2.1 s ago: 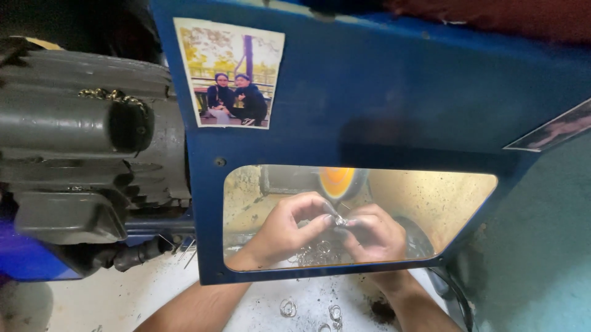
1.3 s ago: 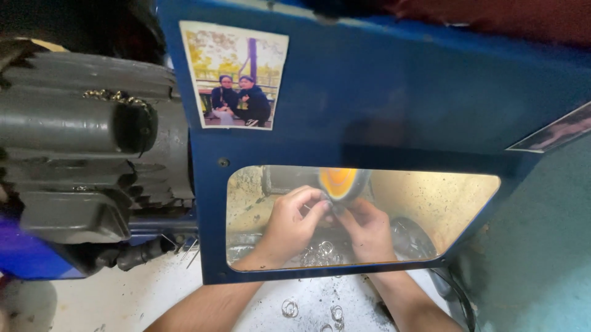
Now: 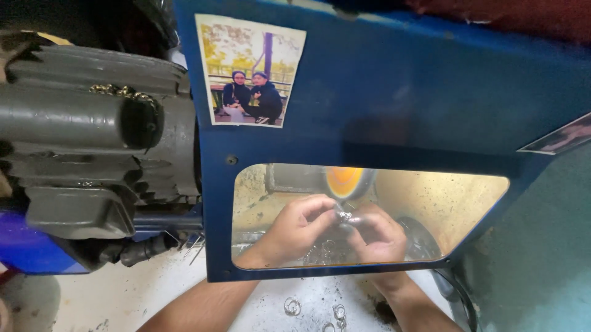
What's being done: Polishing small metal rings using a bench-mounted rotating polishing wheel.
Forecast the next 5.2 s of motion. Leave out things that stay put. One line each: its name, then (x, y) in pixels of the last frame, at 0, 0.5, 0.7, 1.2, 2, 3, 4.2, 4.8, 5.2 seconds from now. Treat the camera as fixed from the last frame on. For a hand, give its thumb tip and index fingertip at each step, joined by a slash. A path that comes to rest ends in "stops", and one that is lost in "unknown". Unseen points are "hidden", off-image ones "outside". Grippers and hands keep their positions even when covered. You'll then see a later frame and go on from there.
left hand: (339, 211)/(345, 219) (333, 211)/(334, 207) (331, 210)/(334, 207) (338, 216)/(339, 209) (345, 214)/(348, 211) (344, 217)/(345, 217) (340, 213)/(336, 206) (339, 207)/(332, 202) (337, 213)/(337, 211)
right hand: (342, 227)/(347, 225) (339, 222)/(343, 214) (336, 224)/(341, 219) (337, 218)/(339, 211) (346, 217)/(352, 214) (350, 227)/(352, 220) (346, 207)/(346, 205) (343, 206)/(346, 204) (341, 214)/(341, 209)

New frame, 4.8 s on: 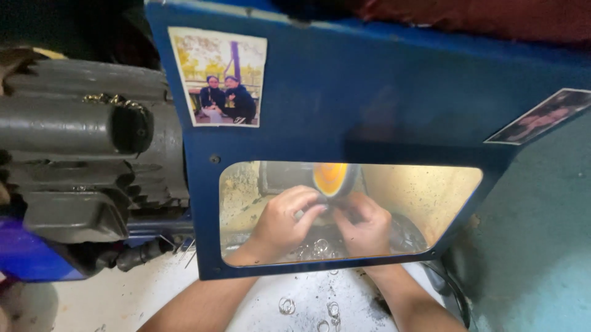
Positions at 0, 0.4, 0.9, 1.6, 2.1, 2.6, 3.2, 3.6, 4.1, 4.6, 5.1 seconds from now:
small silver ring: (331, 204) (328, 208) (332, 201) (333, 202) (334, 204) (329, 219) (324, 201) (328, 210) (324, 201) (332, 218) (332, 210)
right hand: (333, 205)/(335, 203) (331, 213)/(331, 208) (332, 208)/(336, 200) (332, 208)/(338, 200) (334, 210)/(338, 200) (334, 228)/(334, 214) (322, 201)/(322, 204) (332, 212)/(331, 209) (327, 202)/(327, 201) (333, 225)/(336, 216) (337, 212)/(337, 209)

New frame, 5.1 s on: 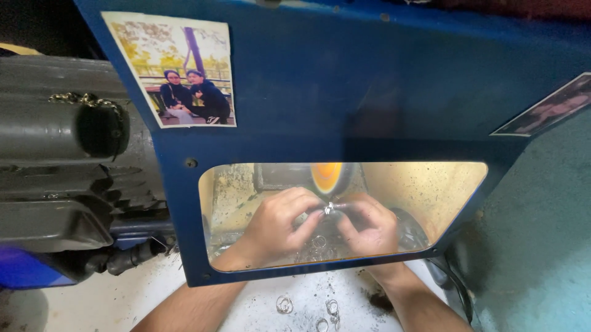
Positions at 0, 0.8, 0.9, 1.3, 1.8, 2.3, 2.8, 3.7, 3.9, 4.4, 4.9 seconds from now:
small silver ring: (284, 302) (284, 302) (284, 302) (284, 302) (283, 299) (326, 205) (327, 198) (319, 193) (322, 203) (320, 196) (322, 208)
left hand: (324, 210)/(323, 210) (312, 198)/(310, 202) (310, 197)/(311, 200) (309, 195)/(309, 199) (308, 199)/(307, 200) (322, 215)/(321, 210) (325, 200)/(324, 201) (316, 198)/(319, 200) (319, 208)/(316, 203) (323, 198)/(320, 198) (320, 213)/(320, 200)
right hand: (335, 210)/(334, 207) (325, 242)/(319, 242) (330, 230)/(322, 229) (293, 295)/(289, 284) (291, 300)/(290, 299) (329, 213)/(323, 219) (324, 197)/(317, 205) (322, 198)/(316, 199) (326, 205)/(321, 199) (322, 200)/(318, 206) (323, 221)/(320, 218)

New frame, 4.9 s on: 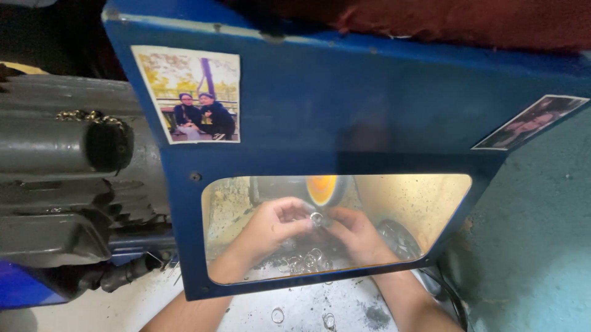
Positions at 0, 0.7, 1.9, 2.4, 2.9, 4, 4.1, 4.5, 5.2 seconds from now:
small silver ring: (317, 219) (314, 205) (301, 206) (294, 200) (296, 200) (314, 212) (318, 214) stops
green polishing compound bar: hidden hidden (317, 215) (329, 221) (329, 215) hidden hidden hidden hidden
left hand: (316, 223)/(315, 210) (316, 209)/(317, 210) (307, 217)/(303, 210) (300, 210)/(296, 206) (301, 208)/(301, 203) (312, 217)/(317, 222) (316, 218)/(321, 218) (318, 207)/(324, 211) (315, 214)/(320, 215)
right hand: (318, 231)/(316, 228) (317, 205)/(310, 208) (316, 227)/(312, 198) (318, 228)/(317, 211) (315, 215)/(314, 191) (318, 220)/(314, 211) (319, 219)/(317, 210) (321, 209)/(317, 208) (322, 221)/(320, 207)

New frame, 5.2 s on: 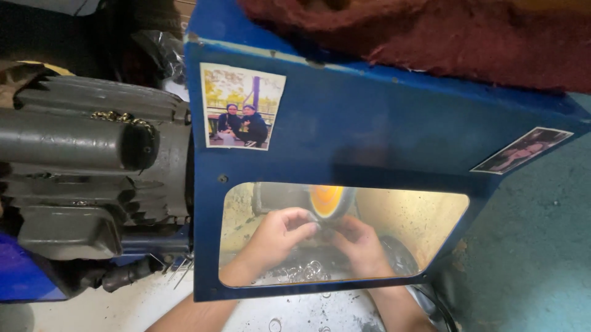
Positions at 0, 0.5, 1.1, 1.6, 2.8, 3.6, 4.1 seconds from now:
small silver ring: (319, 223) (317, 220) (319, 220) (320, 222) (326, 238) (322, 230) (320, 228)
left hand: (317, 226)/(321, 227) (321, 222)/(325, 222) (322, 221)/(328, 227) (322, 223)/(329, 229) (325, 247)/(316, 248) (321, 238)/(319, 229) (321, 232)/(320, 226)
right hand: (322, 233)/(321, 220) (321, 224)/(319, 218) (325, 224)/(322, 217) (324, 224)/(320, 219) (323, 243)/(325, 239) (319, 237)/(323, 228) (318, 239)/(318, 226)

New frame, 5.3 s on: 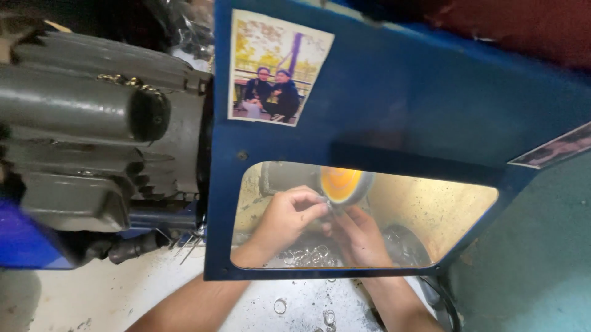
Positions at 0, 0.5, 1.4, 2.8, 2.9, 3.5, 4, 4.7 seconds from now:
small silver ring: (331, 206) (335, 216) (335, 209) (331, 207) (330, 209) (333, 208) (335, 219) (336, 214)
left hand: (330, 205)/(330, 203) (335, 223)/(338, 218) (338, 211)/(336, 205) (331, 206)/(333, 216) (335, 213)/(337, 220) (336, 208)/(334, 210) (339, 232)/(333, 226) (331, 222)/(330, 215)
right hand: (331, 209)/(329, 209) (336, 219)/(330, 215) (336, 205)/(331, 205) (334, 210)/(336, 201) (335, 213)/(338, 204) (332, 210)/(329, 211) (334, 224)/(331, 219) (335, 215)/(332, 208)

